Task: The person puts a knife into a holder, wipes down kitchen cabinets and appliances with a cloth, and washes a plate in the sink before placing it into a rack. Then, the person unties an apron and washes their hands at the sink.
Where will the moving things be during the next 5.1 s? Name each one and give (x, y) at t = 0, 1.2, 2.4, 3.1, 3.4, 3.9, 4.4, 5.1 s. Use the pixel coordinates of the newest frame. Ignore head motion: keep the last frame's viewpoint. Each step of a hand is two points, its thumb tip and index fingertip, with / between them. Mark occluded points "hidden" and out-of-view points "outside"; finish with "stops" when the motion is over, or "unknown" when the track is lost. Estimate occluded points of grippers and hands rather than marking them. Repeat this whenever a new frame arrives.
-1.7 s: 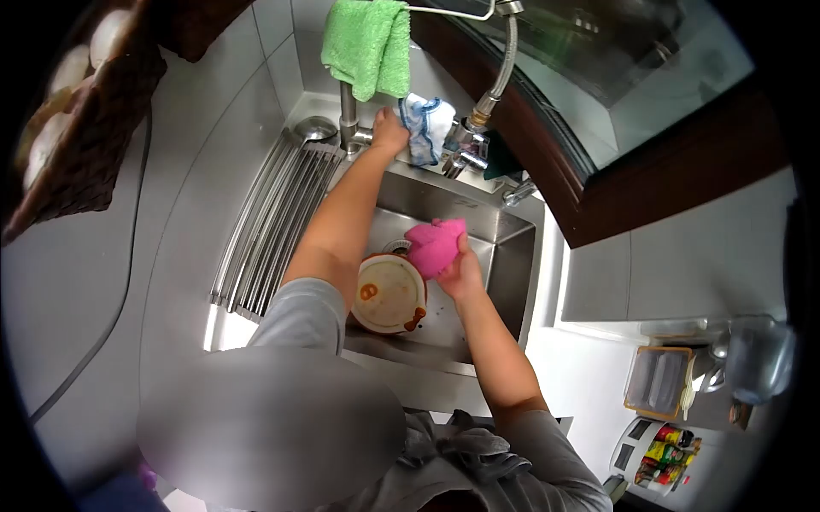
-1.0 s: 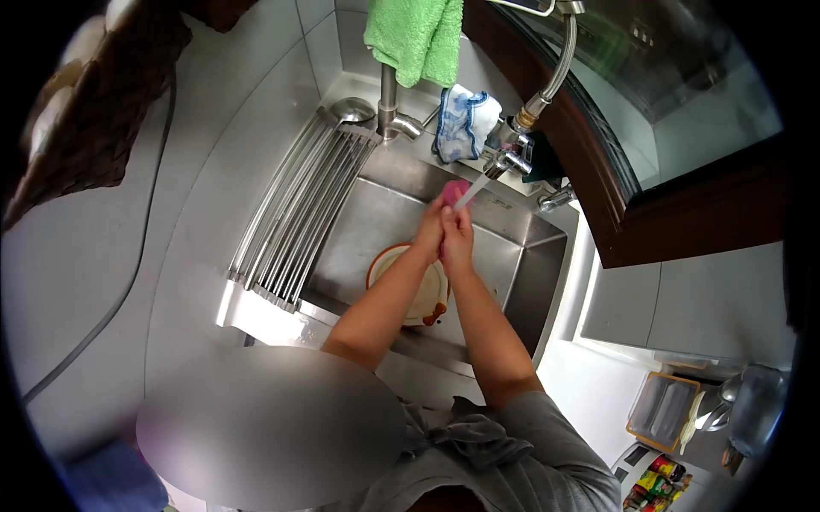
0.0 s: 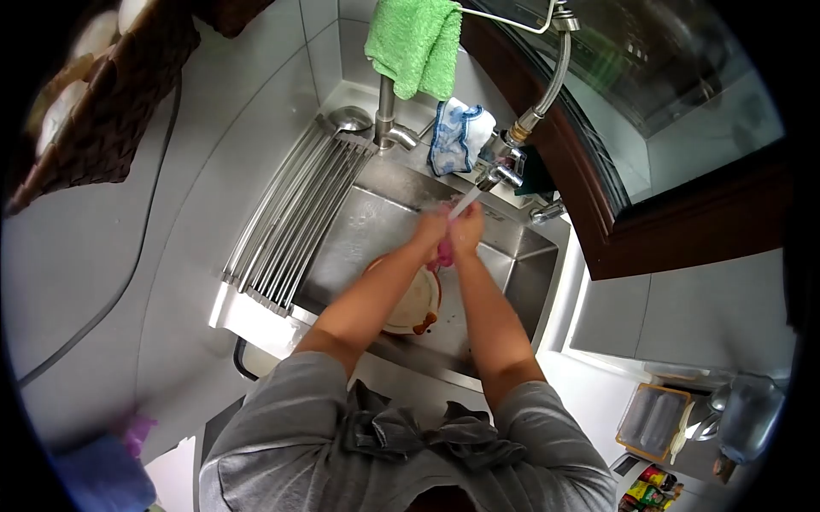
pink cloth: (445, 243) (442, 224) (454, 233) (446, 232) (442, 232) (447, 252) (421, 238) (413, 158)
left hand: (447, 205)/(455, 211) (437, 157)/(436, 157) (460, 234)/(459, 224) (474, 199)/(475, 219) (430, 195)/(429, 197) (409, 227)/(419, 223) (427, 208)/(421, 196) (414, 138)/(408, 128)
right hand: (455, 203)/(461, 202) (452, 217)/(446, 205) (466, 229)/(438, 225) (484, 235)/(472, 243) (454, 235)/(457, 233) (449, 230)/(458, 230) (415, 225)/(421, 200) (467, 137)/(469, 130)

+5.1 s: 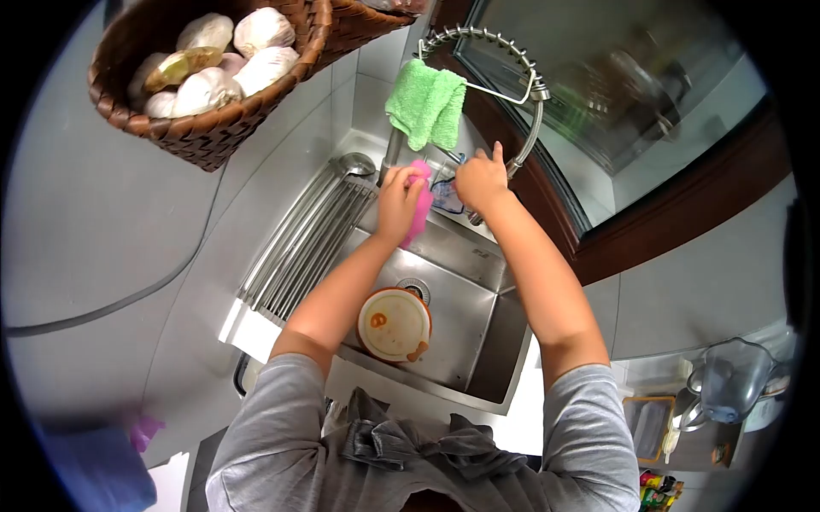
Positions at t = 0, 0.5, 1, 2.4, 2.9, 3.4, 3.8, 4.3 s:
pink cloth: (418, 198) (432, 189) (431, 167) stops
white plate with orange rim: (393, 325) (393, 325) (395, 323) (436, 274) (419, 271) (420, 273) (420, 272) (414, 277)
left hand: (422, 182)/(418, 173) (469, 160)/(476, 149) (378, 290)/(382, 274) (423, 188)/(426, 178) (440, 286)/(441, 263) (437, 288)/(448, 266) (392, 267)/(387, 258) (397, 299)/(395, 282)
right hand: (463, 181)/(463, 176) (465, 256)/(467, 253) (415, 337)/(419, 335) (458, 295)/(463, 285) (444, 291)/(445, 283) (445, 293)/(446, 283) (454, 279)/(452, 271) (412, 282)/(433, 266)

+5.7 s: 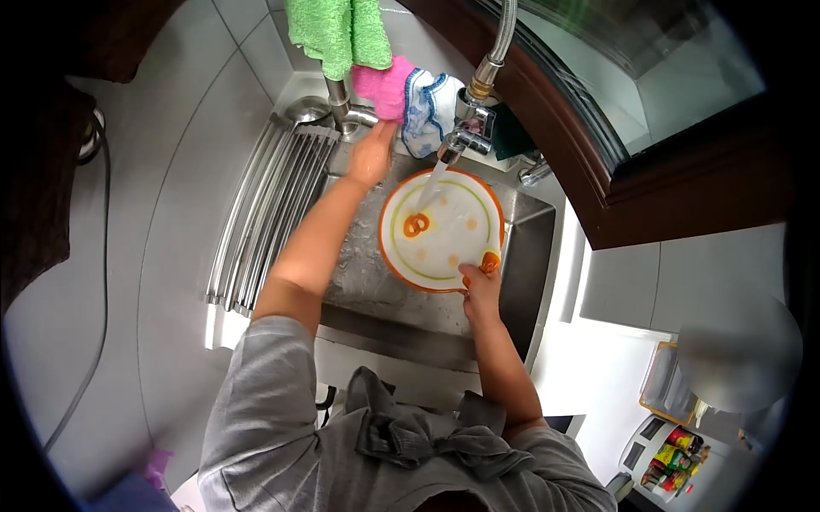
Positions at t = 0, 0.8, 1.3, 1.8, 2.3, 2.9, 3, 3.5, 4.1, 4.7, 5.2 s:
white plate with orange rim: (441, 229) (467, 260) (439, 262) (436, 242) (477, 305) (531, 462) (525, 502) outside outside outside outside
pull-out dish rack drawer: hidden hidden hidden hidden hidden (465, 503) (465, 503) (465, 503) outside outside outside
left hand: (389, 143)/(395, 124) (383, 133)/(387, 125) (396, 252)/(401, 236) (382, 217)/(387, 201) (405, 308)/(403, 280) (507, 391)/(503, 359) (525, 426)/(532, 401) outside/(484, 510) (495, 509)/(494, 504) outside outside
right hand: (462, 266)/(470, 254) (495, 295)/(502, 264) (487, 284)/(483, 258) (484, 279)/(497, 258) (510, 332)/(518, 319) (524, 483)/(530, 476) outside/(522, 511) outside outside outside outside

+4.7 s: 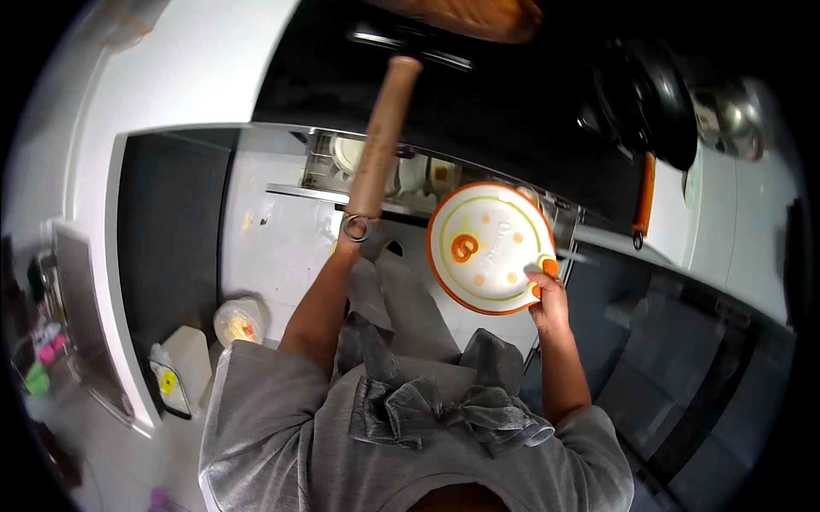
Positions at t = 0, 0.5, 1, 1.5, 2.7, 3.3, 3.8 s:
white plate with orange rim: (491, 248) (466, 220) (481, 214) (489, 198) hidden hidden hidden
pull-out dish rack drawer: (416, 205) (413, 214) (412, 221) (410, 219) (402, 216) (417, 187) (416, 185)
left hand: (364, 212)/(359, 218) (363, 231)/(363, 225) (359, 233)/(361, 229) (361, 233)/(355, 235) (359, 230)/(358, 235) (369, 180)/(369, 184) (344, 241)/(334, 225)
right hand: (531, 272)/(532, 259) (496, 235)/(499, 230) (511, 216)/(512, 216) (489, 212)/(497, 213) (417, 177)/(430, 156) (477, 225)/(469, 218) (486, 187)/(485, 183)

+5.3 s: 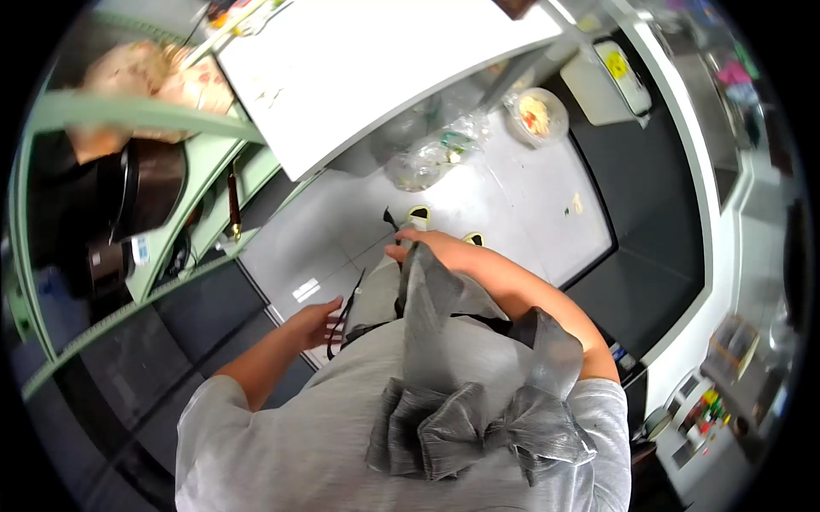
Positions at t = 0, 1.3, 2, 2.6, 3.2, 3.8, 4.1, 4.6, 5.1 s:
white wiping cloth: (266, 90) (266, 90) (266, 90) (266, 90) (266, 90) (266, 90) (345, 46) (600, 237) (666, 237)
left hand: (342, 301)/(349, 316) (340, 297)/(348, 317) (366, 299)/(322, 240) (356, 302)/(353, 302) (329, 300)/(340, 301) (286, 126)/(274, 108) (345, 64)/(343, 50) (609, 226)/(616, 212) (676, 181)/(682, 192)
right hand: (396, 255)/(398, 233) (388, 283)/(375, 292) (356, 316)/(364, 312) (382, 291)/(372, 287) (365, 282)/(363, 279) (508, 197)/(513, 210) (569, 245)/(564, 255) (620, 234)/(618, 228) (678, 280)/(677, 285)

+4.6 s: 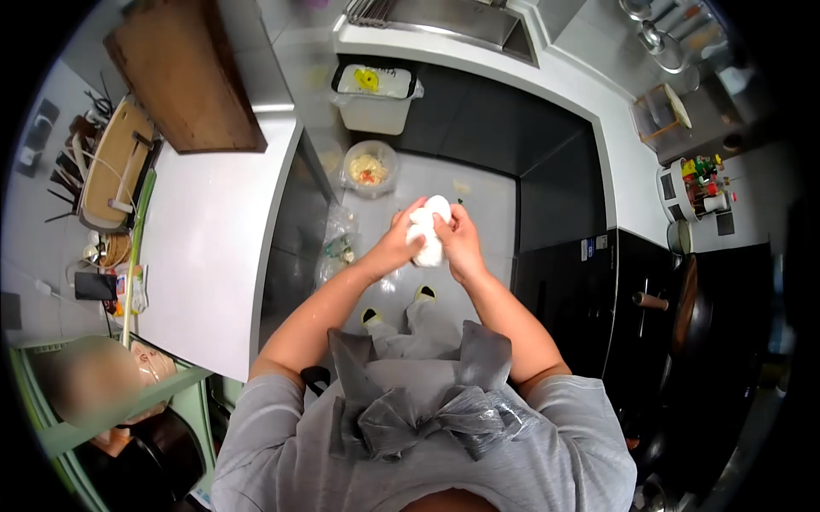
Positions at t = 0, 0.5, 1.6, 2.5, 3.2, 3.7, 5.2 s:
white wiping cloth: (429, 230) (491, 159) outside outside outside outside hidden
left hand: (416, 223)/(420, 203) (431, 127)/(448, 124) outside outside outside outside outside/(454, 2)
right hand: (432, 216)/(431, 212) (526, 170)/(532, 173) outside outside outside (462, 0)/outside outside

